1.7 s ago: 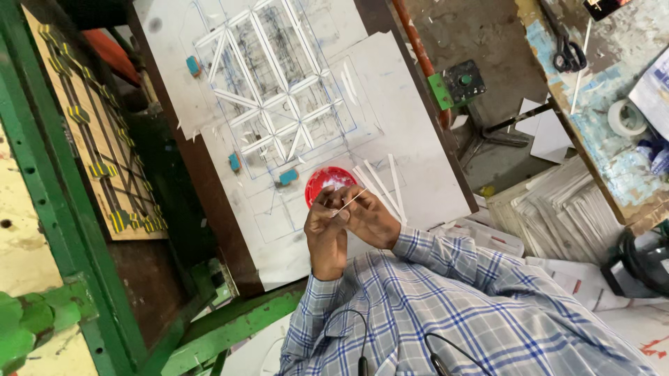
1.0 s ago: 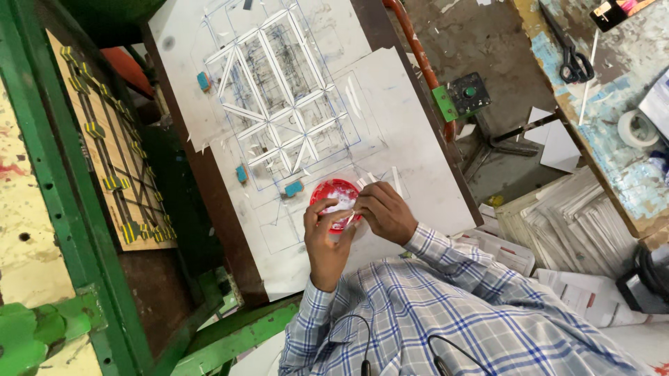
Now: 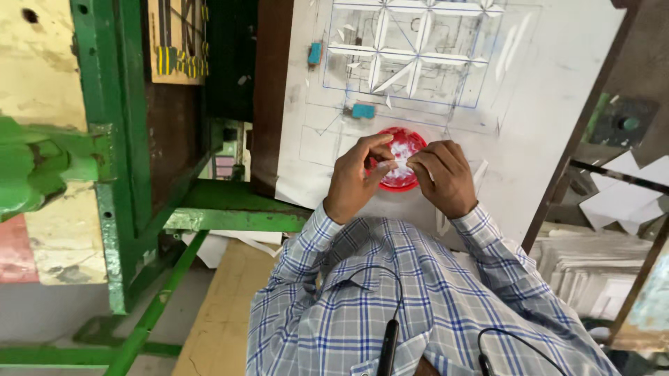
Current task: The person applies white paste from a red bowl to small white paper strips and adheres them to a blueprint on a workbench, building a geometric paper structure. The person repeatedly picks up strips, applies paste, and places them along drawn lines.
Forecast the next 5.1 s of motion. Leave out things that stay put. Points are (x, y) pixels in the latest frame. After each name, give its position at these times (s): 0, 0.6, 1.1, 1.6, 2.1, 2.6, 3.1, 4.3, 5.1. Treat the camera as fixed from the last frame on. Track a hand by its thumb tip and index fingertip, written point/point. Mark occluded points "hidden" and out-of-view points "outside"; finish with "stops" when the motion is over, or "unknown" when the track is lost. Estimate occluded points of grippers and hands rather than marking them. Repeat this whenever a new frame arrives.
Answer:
white paper strip: (400, 162) (398, 30) (412, 18) (414, 14) (414, 13) (418, 15) (417, 14) (417, 16) (409, 24)
left hand: (395, 163)/(389, 133) (384, 19)/(371, 4) (403, 2)/(391, 11) outside/(386, 5) outside outside/(390, 13) stops
right hand: (411, 163)/(414, 159) (456, 21)/(445, 18) (431, 26)/(439, 9) (432, 26)/(440, 8) (434, 25)/(442, 8) (435, 23)/(444, 8) (436, 24)/(447, 12) (434, 28)/(448, 12) outside

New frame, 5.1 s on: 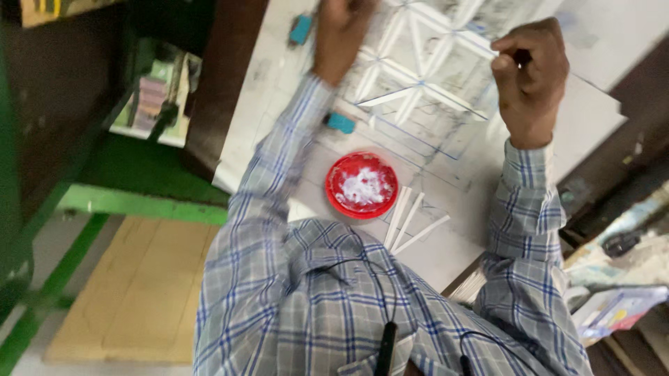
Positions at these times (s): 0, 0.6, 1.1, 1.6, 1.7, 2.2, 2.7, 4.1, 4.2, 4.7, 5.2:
white paper strip: (511, 103) (511, 103) (394, 231) (368, 251) (355, 259) (325, 276) (351, 265) (382, 220) (381, 212) (389, 129) (397, 48)
right hand: (491, 59)/(499, 52) (485, 166)/(482, 157) (417, 258)/(425, 257) (391, 270)/(389, 261) (378, 271)/(377, 262) (353, 277)/(363, 270) (379, 280)/(387, 265) (373, 234)/(376, 231) (371, 228)/(373, 223) (414, 146)/(413, 145) (434, 91)/(434, 76)

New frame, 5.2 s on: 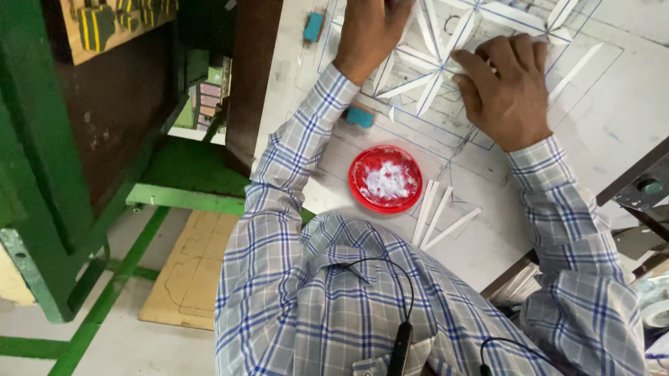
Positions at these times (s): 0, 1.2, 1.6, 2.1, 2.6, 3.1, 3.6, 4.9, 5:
left hand: outside/(396, 1) (423, 1)/outside outside (397, 21)/outside outside outside outside (404, 9)/outside (408, 5)/outside
right hand: (462, 78)/(461, 62) (443, 91)/(441, 63) (442, 93)/(440, 63) (433, 92)/(440, 62) (435, 92)/(438, 66) (437, 94)/(438, 68) (461, 79)/(443, 68) (433, 92)/(437, 67) (434, 92)/(438, 66)

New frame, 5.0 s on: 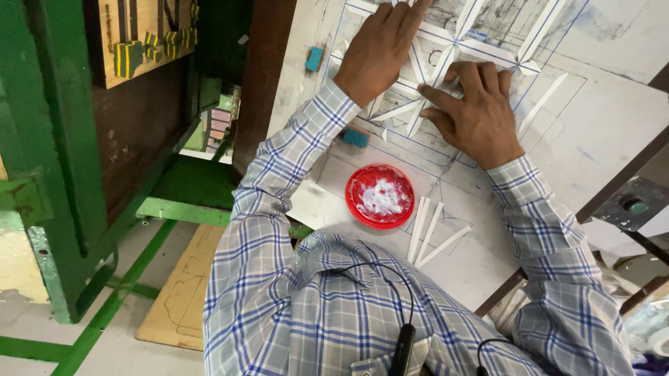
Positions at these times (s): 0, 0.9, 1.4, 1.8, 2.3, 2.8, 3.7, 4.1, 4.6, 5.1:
white paper strip: (414, 62) (414, 59) (409, 69) (341, 169) (354, 221) (490, 252) (644, 280) (665, 312) (657, 306) (587, 286)
black scissors: hidden hidden hidden hidden hidden outside (646, 282) (614, 312) (611, 299) outside
left hand: (398, 41)/outside (399, 36)/outside (400, 62)/outside (308, 167)/(337, 101) (358, 232)/(374, 171) (502, 270)/(511, 188) (654, 288)/outside outside (667, 312)/outside (605, 296)/(618, 242)
right hand: (422, 116)/(425, 93) (423, 114)/(426, 91) (426, 113)/(425, 93) (372, 201)/(369, 193) (478, 287)/(482, 265) outside (621, 283)/(586, 272) (579, 346)/(551, 302) (572, 312)/(545, 298) outside

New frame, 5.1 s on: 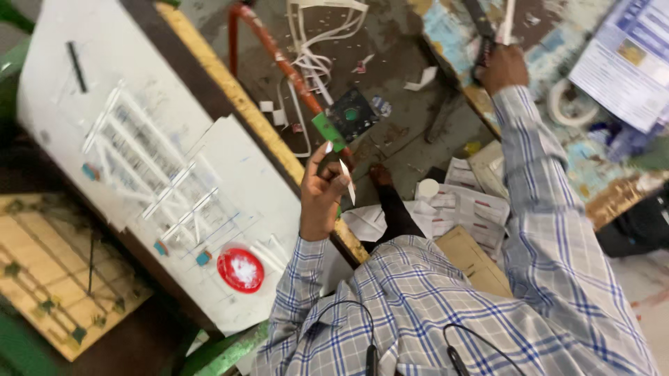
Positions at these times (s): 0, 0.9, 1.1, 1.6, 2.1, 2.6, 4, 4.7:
white paper strip: (347, 182) (243, 285) (223, 277) (201, 229) (191, 195) (194, 194) (190, 195) (184, 197)
black scissors: (484, 33) hidden hidden (406, 98) stops
left hand: (348, 178)/(330, 145) (233, 295)/(205, 274) (212, 285)/(184, 273) (196, 227)/(167, 216) (179, 195)/(181, 201) (182, 192)/(183, 200) (186, 190)/(181, 198) (208, 196)/(161, 197)
right hand: (477, 59)/(490, 51) (258, 286)/(262, 286) (238, 273)/(238, 268) (213, 226)/(212, 221) (193, 189)/(185, 192) (195, 194)/(184, 197) (211, 203)/(197, 201) (207, 204)/(196, 202)

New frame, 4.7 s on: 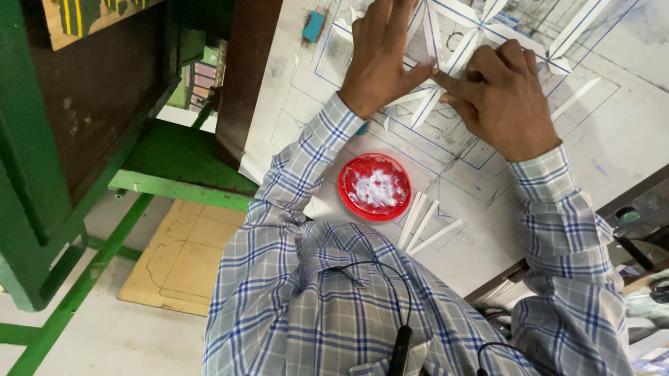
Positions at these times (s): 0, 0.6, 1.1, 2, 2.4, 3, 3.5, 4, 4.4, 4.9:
white paper strip: (576, 98) (576, 98) (576, 98) (576, 98) (576, 98) (386, 237) (477, 219) (510, 194) stops
left hand: (430, 65)/outside (424, 45)/outside (421, 12)/(395, 1) (339, 114)/(318, 52) (311, 176)/(301, 123) (314, 200)/(321, 171) (306, 206)/(310, 180) (277, 188)/(287, 160) (322, 205)/(316, 165) (363, 228)/(354, 191)
right hand: (442, 101)/(438, 80) (455, 98)/(445, 84) (448, 96)/(439, 83) (585, 70)/(581, 65) (541, 156)/(536, 134) (414, 242)/(432, 235) (513, 221)/(517, 217) (532, 225)/(533, 223) (542, 228)/(529, 218) (518, 228)/(521, 220)

